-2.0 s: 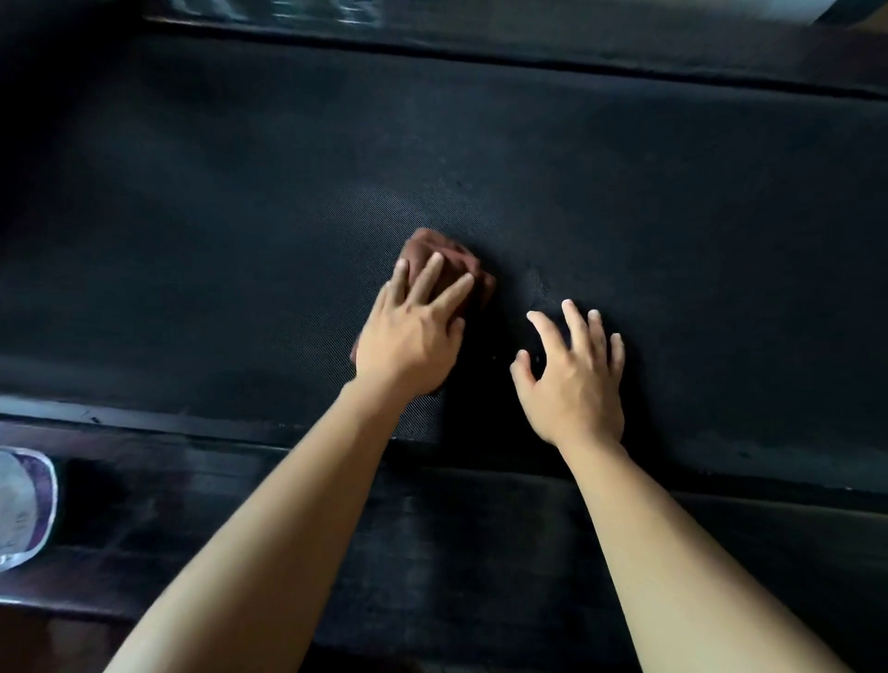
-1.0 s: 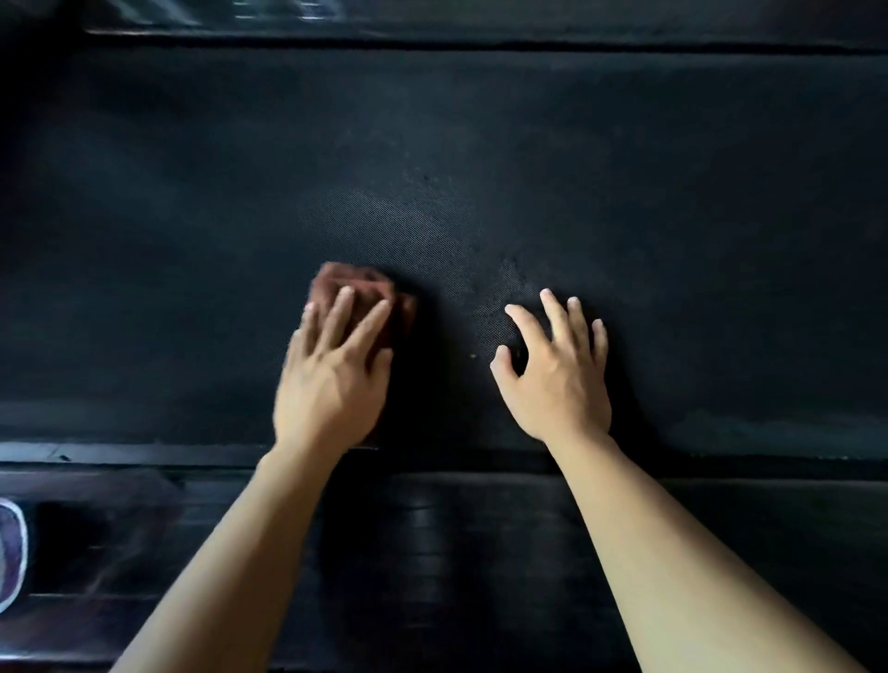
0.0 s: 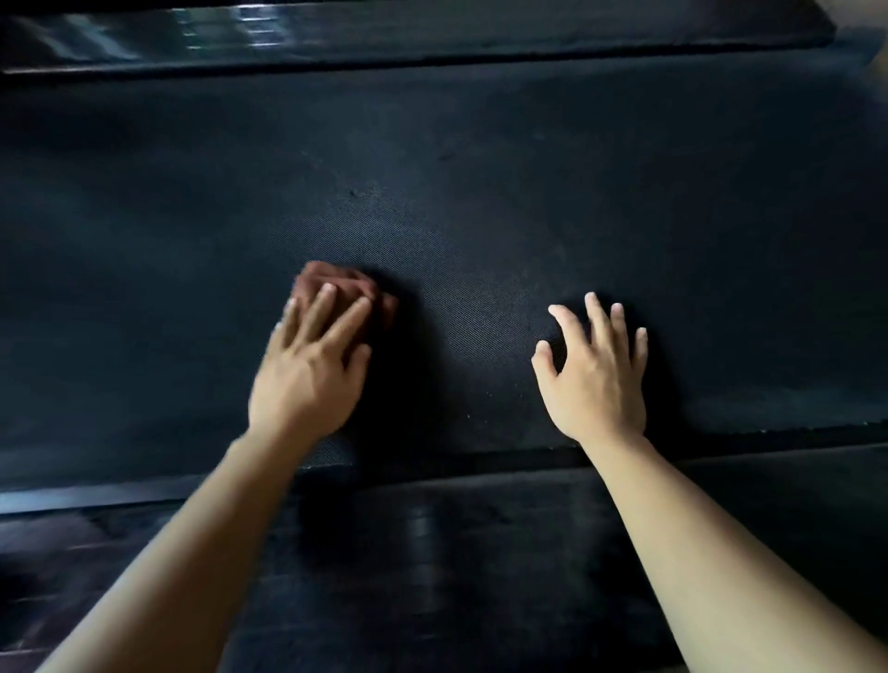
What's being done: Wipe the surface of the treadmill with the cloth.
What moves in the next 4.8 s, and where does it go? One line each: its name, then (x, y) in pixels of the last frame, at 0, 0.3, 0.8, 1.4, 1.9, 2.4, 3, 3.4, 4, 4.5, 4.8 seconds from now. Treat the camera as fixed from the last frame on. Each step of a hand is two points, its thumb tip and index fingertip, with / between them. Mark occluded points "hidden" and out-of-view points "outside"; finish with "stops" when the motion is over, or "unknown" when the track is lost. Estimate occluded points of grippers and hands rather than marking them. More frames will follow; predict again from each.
reddish-brown cloth: (334, 298) (404, 266) (328, 306) (403, 326) (466, 235) (361, 248) (423, 291) (425, 227) (330, 297) (399, 331) (400, 276)
left hand: (361, 354)/(361, 306) (435, 312)/(433, 266) (350, 356)/(349, 307) (414, 390)/(423, 339) (487, 282)/(494, 237) (389, 288)/(382, 243) (437, 345)/(442, 294) (450, 266)/(452, 222) (358, 343)/(350, 295) (417, 393)/(420, 338) (430, 316)/(425, 268)
right hand: (545, 347)/(558, 312) (547, 347)/(560, 312) (548, 344)/(558, 312) (549, 345)/(561, 313) (550, 348)/(561, 314) (549, 345)/(559, 313) (551, 346)/(561, 314) (551, 347)/(560, 313) (551, 346)/(560, 312) (548, 346)/(558, 311) (568, 354)/(579, 319)

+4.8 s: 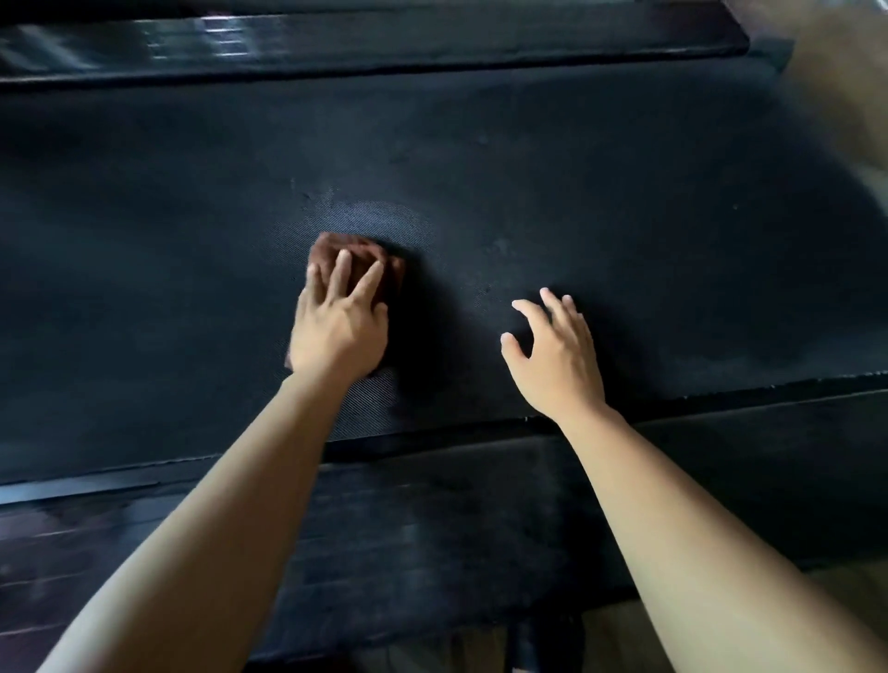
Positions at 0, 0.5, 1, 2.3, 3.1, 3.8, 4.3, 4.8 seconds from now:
reddish-brown cloth: (350, 269) (427, 313) (509, 281) (410, 267) (375, 271) (457, 310) (377, 290) (239, 271)
left hand: (379, 306)/(374, 261) (434, 370)/(446, 321) (525, 332)/(537, 284) (432, 309)/(428, 266) (401, 309)/(394, 266) (477, 367)/(478, 318) (393, 339)/(394, 295) (256, 312)/(251, 272)
right hand: (508, 336)/(518, 304) (599, 361)/(607, 325) (600, 361)/(606, 326) (605, 359)/(608, 325) (606, 360)/(607, 325) (606, 361)/(610, 326) (579, 351)/(576, 316) (425, 319)/(418, 282)

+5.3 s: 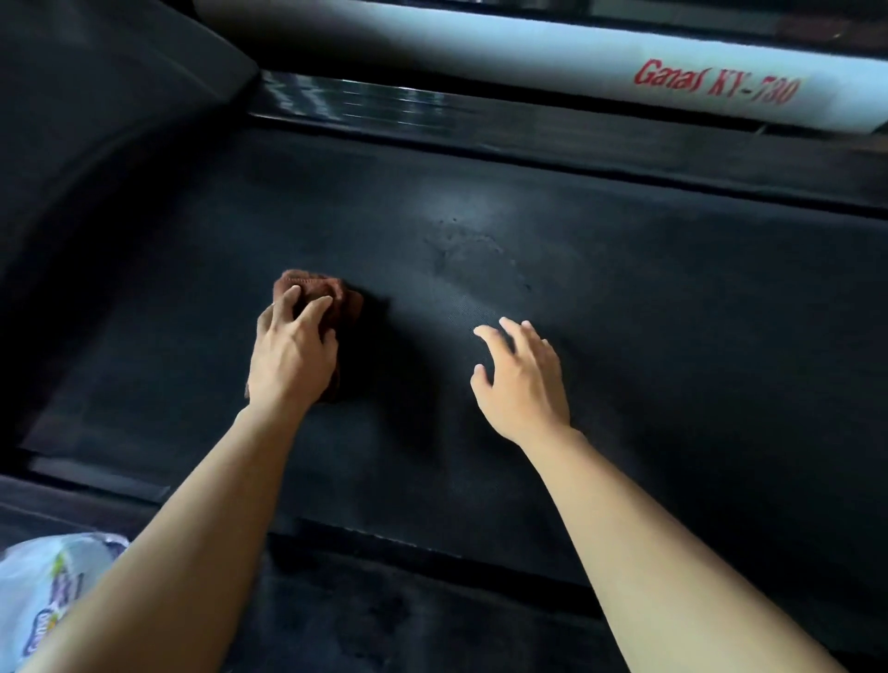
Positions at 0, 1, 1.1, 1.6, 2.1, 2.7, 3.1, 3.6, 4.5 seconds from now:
reddish-brown cloth: (311, 304) (249, 177) (307, 170) (258, 196) (366, 211) (238, 164) (342, 185) (279, 143) (328, 180)
left hand: (326, 335)/(321, 301) (277, 193)/(267, 168) (330, 196)/(325, 165) (274, 225)/(271, 189) (377, 245)/(386, 208) (263, 182)/(254, 153) (351, 215)/(357, 181) (301, 164)/(294, 136) (347, 204)/(346, 172)
right hand: (482, 371)/(483, 337) (409, 269)/(415, 240) stops

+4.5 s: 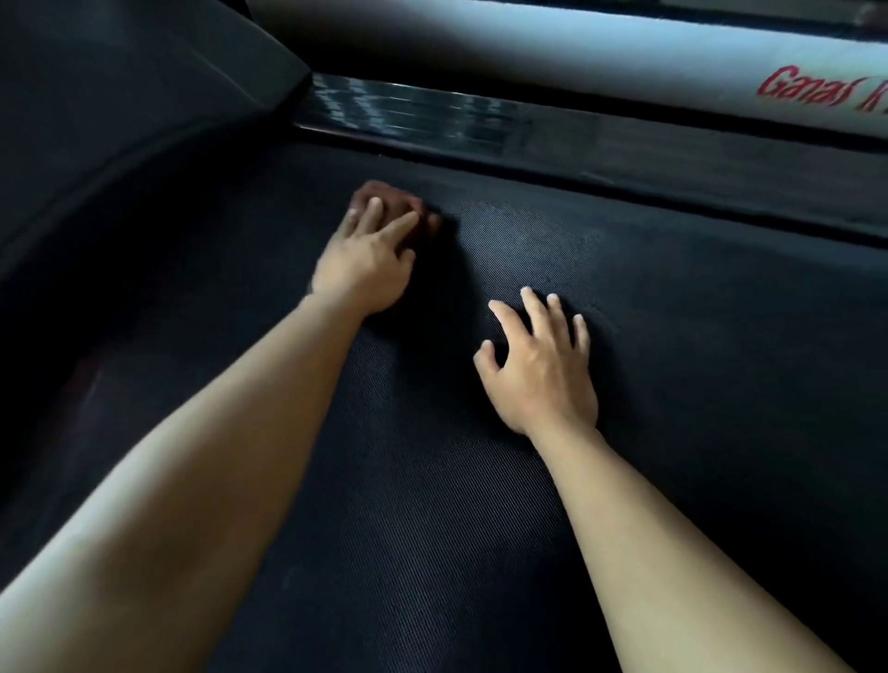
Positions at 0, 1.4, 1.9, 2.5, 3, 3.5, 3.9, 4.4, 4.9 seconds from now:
reddish-brown cloth: (386, 216) (510, 338) (665, 330) (444, 243) (647, 285) (455, 198) (683, 287) (474, 247) (635, 365)
left hand: (409, 249)/(410, 206) (528, 393)/(534, 336) (688, 389)/(703, 336) (473, 270)/(461, 228) (649, 336)/(667, 288) (482, 224)/(473, 187) (693, 342)/(711, 300) (497, 278)/(492, 235) (641, 435)/(642, 376)
right hand: (490, 347)/(499, 307) (750, 410)/(766, 370) stops

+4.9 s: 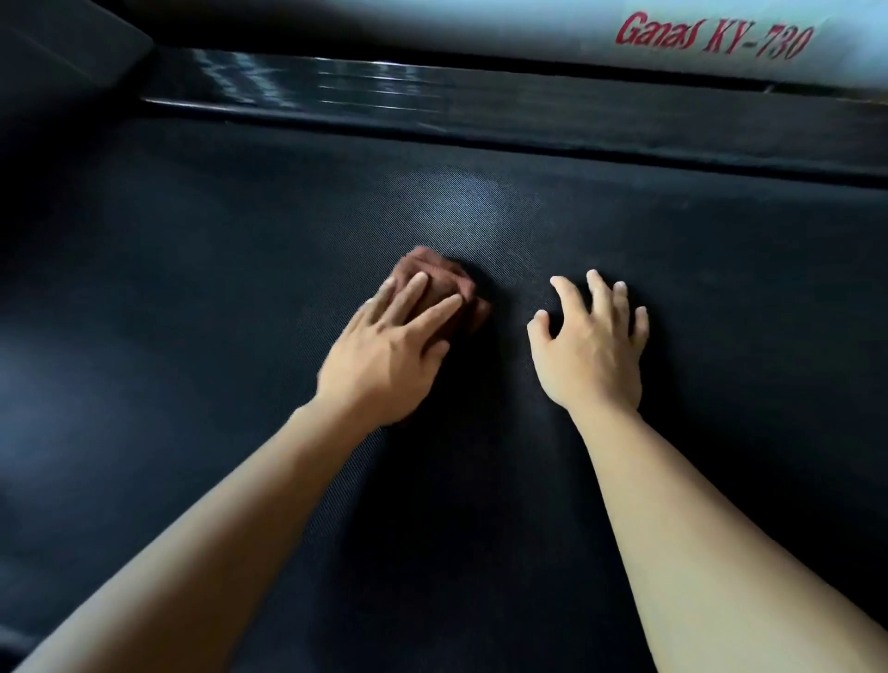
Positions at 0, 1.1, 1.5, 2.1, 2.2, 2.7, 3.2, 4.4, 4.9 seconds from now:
reddish-brown cloth: (434, 287) (455, 251) (664, 311) (534, 243) (597, 250) (468, 243) (694, 222) (682, 262) (517, 242)
left hand: (441, 348)/(449, 299) (489, 283)/(478, 237) (688, 372)/(698, 319) (567, 281)/(554, 235) (626, 295)/(621, 247) (492, 280)/(484, 233) (709, 274)/(719, 239) (690, 314)/(707, 267) (550, 279)/(539, 237)
right hand: (543, 316)/(560, 281) (657, 353)/(667, 320) (742, 370)/(748, 333) stops

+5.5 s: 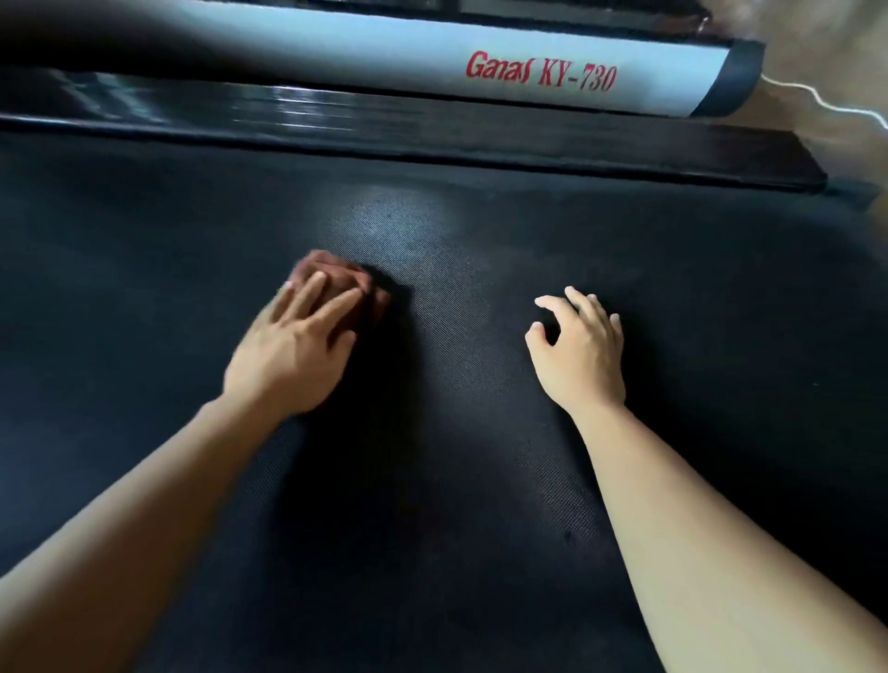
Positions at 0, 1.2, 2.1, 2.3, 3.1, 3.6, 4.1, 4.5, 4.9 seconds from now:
reddish-brown cloth: (332, 287) (418, 337) (457, 370) (400, 344) (567, 348) (475, 407) (591, 405) (549, 499) (481, 473)
left hand: (349, 334)/(353, 290) (445, 377)/(436, 325) (475, 422)/(477, 364) (428, 381)/(420, 330) (596, 392)/(598, 340) (497, 463)/(492, 402) (634, 450)/(620, 388) (580, 560)/(574, 482) (529, 508)/(503, 438)
right hand: (539, 326)/(539, 304) (662, 397)/(668, 365) (664, 397)/(668, 365) (663, 396)/(667, 365) (662, 395)/(663, 362) (662, 396)/(663, 364) (705, 413)/(678, 400) (764, 490)/(754, 451) (786, 502)/(775, 459)

